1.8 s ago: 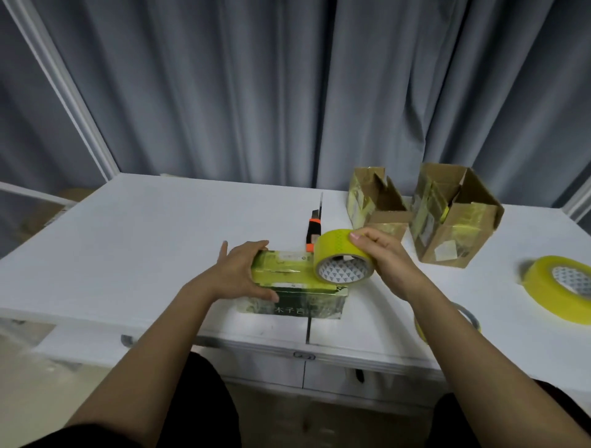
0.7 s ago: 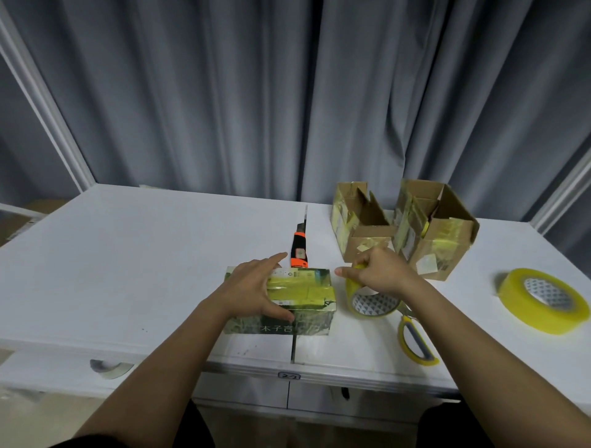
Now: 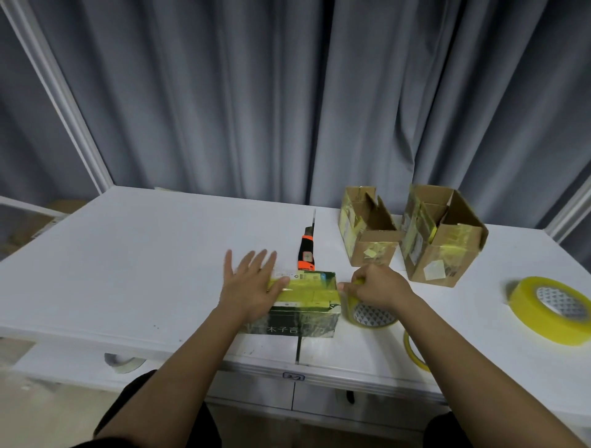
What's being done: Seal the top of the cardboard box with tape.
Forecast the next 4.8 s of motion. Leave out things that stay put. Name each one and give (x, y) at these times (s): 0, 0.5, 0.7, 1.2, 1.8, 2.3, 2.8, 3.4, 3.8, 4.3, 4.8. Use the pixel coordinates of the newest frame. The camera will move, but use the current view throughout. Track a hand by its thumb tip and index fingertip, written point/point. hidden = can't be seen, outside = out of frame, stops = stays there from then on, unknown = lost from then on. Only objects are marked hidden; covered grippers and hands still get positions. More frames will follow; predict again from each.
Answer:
green printed cardboard box: (291, 302) (297, 308) (283, 301) (289, 286) (297, 258) (296, 244) (297, 245) (288, 255) stops
small yellow tape roll: (371, 306) (366, 308) (366, 308) (365, 322) (334, 320) (300, 300) (300, 311) (300, 314) (296, 315) (271, 317) (274, 327)
yellow and grey scissors: (414, 346) (414, 346) (414, 346) (414, 346) (414, 346) (414, 346) (414, 346) (431, 353) (343, 285) (271, 248) (279, 245)
left hand: (290, 278)/(275, 249) (301, 296)/(305, 268) (334, 306)/(328, 273) (311, 305)/(330, 280) (302, 280)/(311, 262) (284, 257)/(288, 243) (285, 263)/(283, 241) (296, 300)/(300, 297) (290, 303)/(298, 299) (257, 296)/(268, 306) (263, 301)/(267, 318)
right hand: (335, 280)/(352, 291) (334, 279)/(349, 288) (339, 278)/(351, 284) (344, 287)/(350, 293) (344, 305)/(337, 293) (311, 303)/(309, 274) (309, 306)/(312, 286) (411, 332)/(428, 340) (327, 271)/(337, 261) (279, 247)/(291, 241) (290, 240)/(306, 233)

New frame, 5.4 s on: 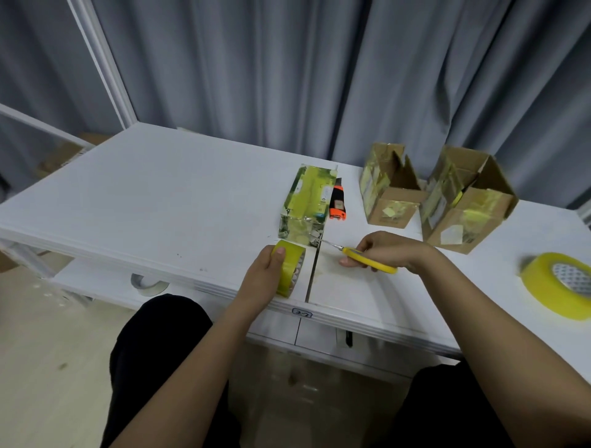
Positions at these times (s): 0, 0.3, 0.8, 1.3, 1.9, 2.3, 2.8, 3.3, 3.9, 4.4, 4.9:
small yellow tape roll: (288, 268) (288, 267) (287, 268) (287, 268) (287, 270) (288, 269) (287, 270) (231, 237) (213, 240) stops
yellow and grey scissors: (356, 255) (348, 255) (332, 248) (330, 250) (333, 247) (333, 247) (330, 248) (326, 249) (332, 248) (336, 250) (369, 260)
left hand: (279, 245)/(284, 257) (279, 247)/(285, 257) (279, 249)/(287, 260) (277, 248)/(285, 258) (276, 249)/(285, 257) (276, 250)/(286, 259) (277, 253)/(287, 260) (237, 245)/(237, 246) (295, 219)/(307, 209) (298, 217)/(310, 208) (299, 212)/(310, 204)
right hand: (336, 257)/(361, 263) (332, 259)/(351, 268) (316, 256)/(333, 257) (316, 262)/(337, 256) (315, 254)/(337, 252) (316, 256)/(340, 250) (318, 264)/(345, 249) (325, 252)/(341, 243) (320, 271)/(342, 245) (321, 282)/(339, 247) (359, 267)/(375, 253)

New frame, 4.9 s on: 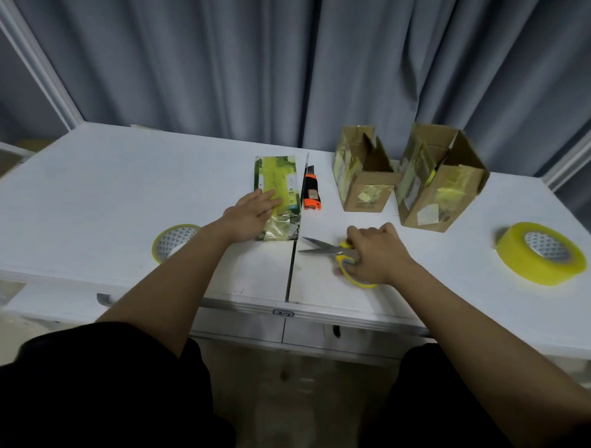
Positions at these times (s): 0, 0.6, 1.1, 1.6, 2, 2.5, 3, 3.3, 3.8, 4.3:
green printed cardboard box: (278, 196) (277, 194) (275, 194) (275, 195) (278, 196) (292, 216) (302, 232) (297, 230) (302, 231) (302, 231)
small yellow tape roll: (177, 246) (177, 246) (177, 246) (177, 246) (177, 246) (177, 246) (175, 251) (212, 245) (251, 240) (278, 257)
yellow and grey scissors: (344, 254) (325, 218) (325, 218) (325, 218) (325, 218) (371, 247) (388, 262) stops
left hand: (270, 207)/(282, 197) (268, 207)/(277, 193) (272, 211)/(278, 196) (278, 224)/(280, 199) (270, 228)/(280, 195) (282, 245)/(294, 211) (222, 251)/(200, 218) (219, 259)/(217, 244) (267, 255)/(268, 247) (289, 255)/(285, 262)
right hand: (338, 259)/(353, 242) (281, 216)/(296, 239) (277, 216)/(284, 205) (285, 241)/(289, 209) (319, 226)/(321, 193) (377, 251)/(379, 253) (337, 247)/(326, 233) (288, 245)/(274, 224) (269, 230)/(267, 213) (301, 214)/(293, 218)

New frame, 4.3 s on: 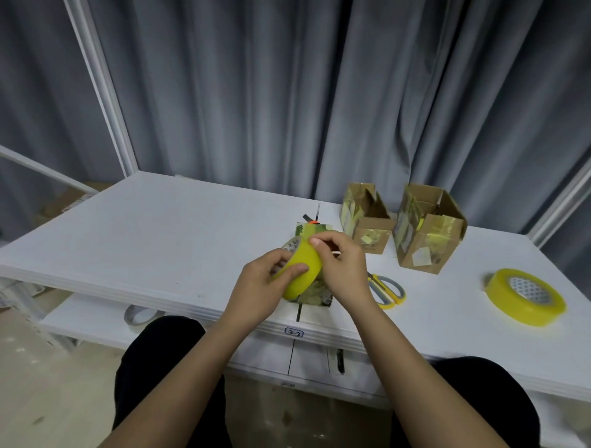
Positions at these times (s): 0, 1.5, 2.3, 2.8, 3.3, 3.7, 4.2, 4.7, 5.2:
green printed cardboard box: (316, 266) (316, 266) (316, 266) (316, 266) (316, 266) (316, 266) (313, 258) (311, 260) (279, 249)
small yellow tape roll: (297, 268) (275, 257) (272, 263) (269, 265) (267, 268) (264, 269) (268, 270) (266, 275) (289, 287)
left hand: (306, 265)/(303, 268) (290, 236)/(278, 242) (297, 249)/(274, 253) (297, 250)/(275, 253) (297, 251)/(272, 258) (294, 251)/(270, 259) (297, 251)/(275, 260) (295, 252)/(273, 265) (286, 265)/(289, 277)
right hand: (315, 239)/(309, 240) (351, 250)/(349, 252) (349, 252)/(359, 242) (348, 254)/(359, 244) (346, 260)/(355, 251) (371, 274)/(374, 251) (315, 263)/(334, 244) (315, 266)/(332, 249) (318, 243)/(314, 238)

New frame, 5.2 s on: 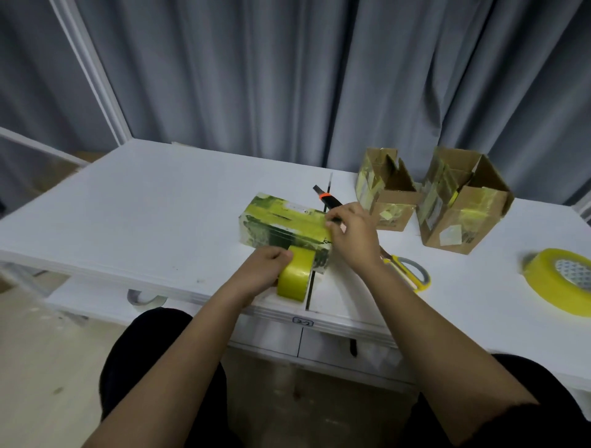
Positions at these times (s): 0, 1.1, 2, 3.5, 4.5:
green printed cardboard box: (285, 229) (291, 232) (283, 242) (281, 250) (288, 264)
small yellow tape roll: (296, 272) (296, 271) (306, 200) (339, 264) (308, 208)
left hand: (293, 249)/(296, 263) (276, 232)/(290, 213) (301, 257)/(281, 216) (308, 249)/(321, 206) (306, 242)/(282, 222)
right hand: (330, 222)/(326, 216) (301, 255)/(317, 265) (297, 202)/(308, 175) (334, 253)/(335, 230) (307, 207)/(308, 190)

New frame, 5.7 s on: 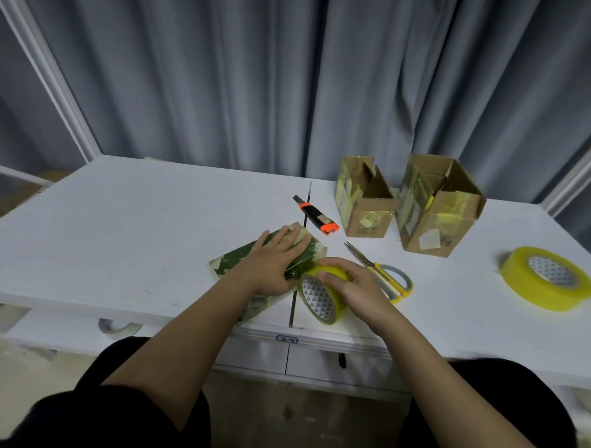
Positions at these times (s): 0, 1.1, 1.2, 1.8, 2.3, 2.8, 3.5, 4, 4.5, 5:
green printed cardboard box: (266, 268) (262, 268) (260, 264) (263, 260) (261, 257) (261, 263) (264, 252) (271, 244) (269, 232) (258, 228)
small yellow tape roll: (324, 294) (285, 220) (282, 219) (312, 291) (312, 289) (307, 235) (312, 268) (303, 283) (294, 273) (268, 267)
left hand: (299, 280)/(310, 232) (281, 258)/(260, 234) (276, 270)/(255, 225) (279, 270)/(258, 220) (278, 263)/(297, 228) (283, 239)/(269, 222) (278, 265)/(256, 213) (274, 253)/(264, 212) (261, 236)/(257, 215) (259, 254)/(265, 265)
right hand: (318, 268)/(314, 260) (290, 203)/(289, 200) (291, 199)/(287, 211) (316, 257)/(340, 280) (318, 253)/(318, 279) (313, 229)/(322, 205) (309, 231)/(329, 253) (305, 261)/(299, 271) (305, 230)/(300, 217) (286, 228)/(281, 216)

